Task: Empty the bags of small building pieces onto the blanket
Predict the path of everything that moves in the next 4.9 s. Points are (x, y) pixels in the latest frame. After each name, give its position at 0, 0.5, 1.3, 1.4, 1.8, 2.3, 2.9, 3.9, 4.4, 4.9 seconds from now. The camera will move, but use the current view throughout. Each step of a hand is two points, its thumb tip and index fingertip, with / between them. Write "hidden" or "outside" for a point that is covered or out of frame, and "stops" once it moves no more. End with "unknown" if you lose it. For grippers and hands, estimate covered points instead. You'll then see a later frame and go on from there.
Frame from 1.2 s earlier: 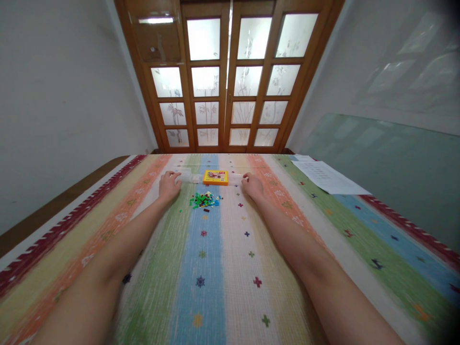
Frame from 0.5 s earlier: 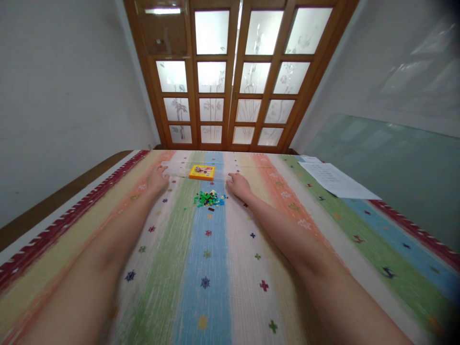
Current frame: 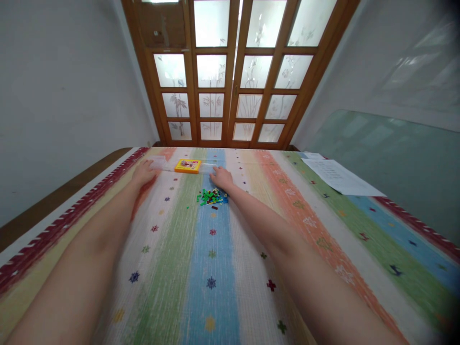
pile of small building pieces: (213, 198) (213, 198) (222, 196) (223, 195) hidden hidden hidden (187, 183) (177, 182) (173, 183)
left hand: (154, 171)/(152, 163) (180, 190)/(182, 180) (232, 201)/(229, 188) (233, 198)/(229, 190) (230, 192)/(231, 192) (229, 192)/(229, 190) (223, 192)/(223, 192) (193, 185)/(193, 186) (184, 183)/(184, 183) (174, 175)/(176, 180)
right hand: (210, 174)/(213, 169) (230, 181)/(227, 176) (240, 180)/(235, 179) (241, 180)/(236, 179) (240, 181)/(235, 180) (239, 182)/(235, 181) (239, 183)/(235, 182) (239, 183)/(235, 184) stops

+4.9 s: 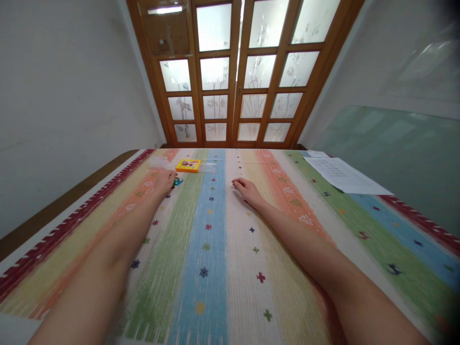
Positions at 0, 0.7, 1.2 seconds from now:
left hand: (176, 174)/(178, 179) (186, 180)/(184, 180) (187, 176)/(187, 180)

